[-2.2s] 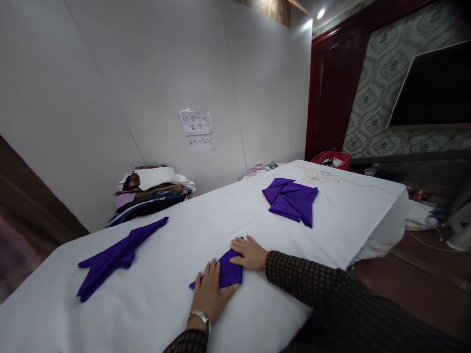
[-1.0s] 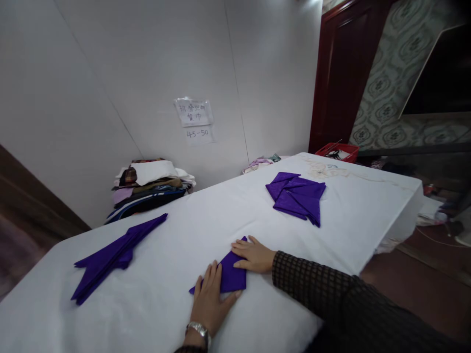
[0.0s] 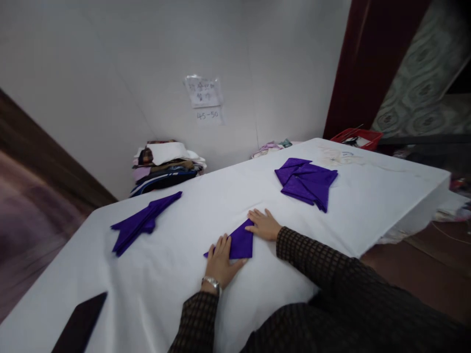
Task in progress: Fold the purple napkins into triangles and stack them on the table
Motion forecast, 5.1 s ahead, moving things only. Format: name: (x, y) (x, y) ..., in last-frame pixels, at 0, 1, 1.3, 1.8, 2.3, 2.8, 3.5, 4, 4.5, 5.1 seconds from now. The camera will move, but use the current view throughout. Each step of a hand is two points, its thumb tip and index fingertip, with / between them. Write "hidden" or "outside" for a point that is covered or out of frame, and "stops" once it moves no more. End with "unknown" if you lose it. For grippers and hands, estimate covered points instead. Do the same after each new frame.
small folded purple napkin: (238, 242) (238, 246) (234, 248) (235, 250) (239, 248) (243, 248) (240, 241) (245, 235) (244, 233) (242, 229)
left hand: (243, 258)/(230, 237) (248, 262)/(233, 239) (235, 261)/(224, 245) (219, 264)/(204, 255) (251, 259)/(238, 239) (245, 268)/(239, 243) (227, 238)/(229, 245) (235, 229)/(229, 227) (250, 243)/(244, 228) (244, 242)/(242, 228)
right hand: (245, 228)/(246, 215) (238, 256)/(233, 236) (240, 257)/(234, 237) (240, 257)/(235, 237) (241, 257)/(234, 240) (253, 242)/(244, 232) (252, 231)/(249, 233) (258, 228)/(262, 228) (251, 233)/(249, 228) (241, 253)/(236, 227)

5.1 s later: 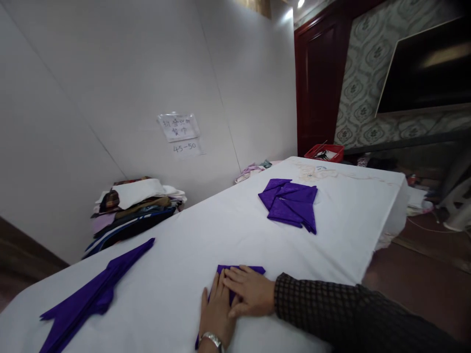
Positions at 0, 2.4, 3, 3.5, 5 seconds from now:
small folded purple napkin: (230, 279) (241, 286) (237, 283) stops
left hand: (233, 297)/(230, 276) (247, 300)/(234, 277) (243, 294)/(233, 276) stops
right hand: (228, 322)/(221, 280) (254, 272)/(253, 274) (252, 275)/(253, 272) (254, 273)/(257, 270) (261, 272)/(259, 275)

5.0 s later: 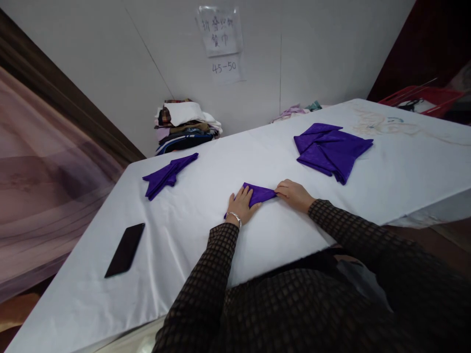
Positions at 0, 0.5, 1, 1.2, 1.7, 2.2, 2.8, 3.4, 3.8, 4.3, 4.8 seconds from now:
small folded purple napkin: (256, 195) (257, 195) (257, 196) (257, 195) (252, 196) (257, 196) (255, 197) (244, 185) (252, 208) (255, 209) (260, 211)
left hand: (260, 203)/(253, 189) (259, 203)/(253, 190) (259, 203)/(253, 190) (259, 203)/(253, 189) (259, 203)/(254, 190) (259, 204)/(254, 190) (247, 198)/(236, 185) (239, 196)/(244, 192) (248, 226)/(252, 214) (251, 206)/(258, 197) (259, 213)/(263, 201)
right hand: (276, 193)/(274, 195) (280, 195)/(277, 197) (280, 193)/(278, 196) (283, 194)/(279, 196) (254, 199)/(252, 190) (253, 191)/(255, 190) (253, 190)/(254, 190) (254, 184)/(250, 189) (264, 211)/(259, 214) (267, 214)/(260, 215) (270, 215)/(261, 210)

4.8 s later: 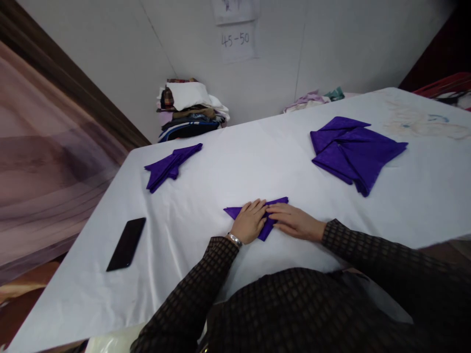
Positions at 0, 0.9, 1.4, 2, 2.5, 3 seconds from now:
small folded purple napkin: (266, 218) (259, 218) (253, 219) (260, 217) (266, 225) (272, 224)
left hand: (265, 219)/(270, 206) (230, 210)/(229, 211) (225, 209)/(227, 208) (250, 205)/(251, 202) (260, 212)/(254, 217) (269, 217)/(256, 219)
right hand: (277, 225)/(267, 218) (280, 222)/(272, 206) (276, 220)/(270, 203) (276, 219)/(270, 203) (276, 216)/(272, 206) (276, 213)/(272, 191)

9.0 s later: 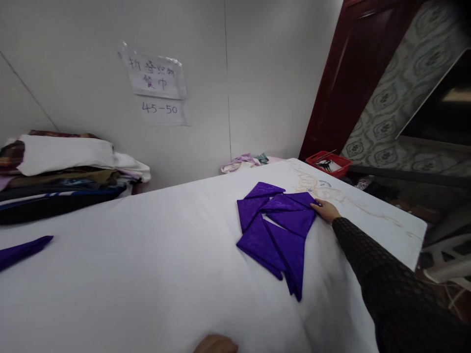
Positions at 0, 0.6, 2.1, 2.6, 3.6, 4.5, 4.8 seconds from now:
small folded purple napkin: (297, 201) (303, 201) hidden hidden (304, 226) stops
loosely folded purple napkin: (15, 255) (15, 255) outside outside (179, 308) outside outside
right hand: (310, 203)/(313, 199) (323, 215)/(322, 209) outside outside (170, 314)/(157, 328) outside outside/(147, 346)

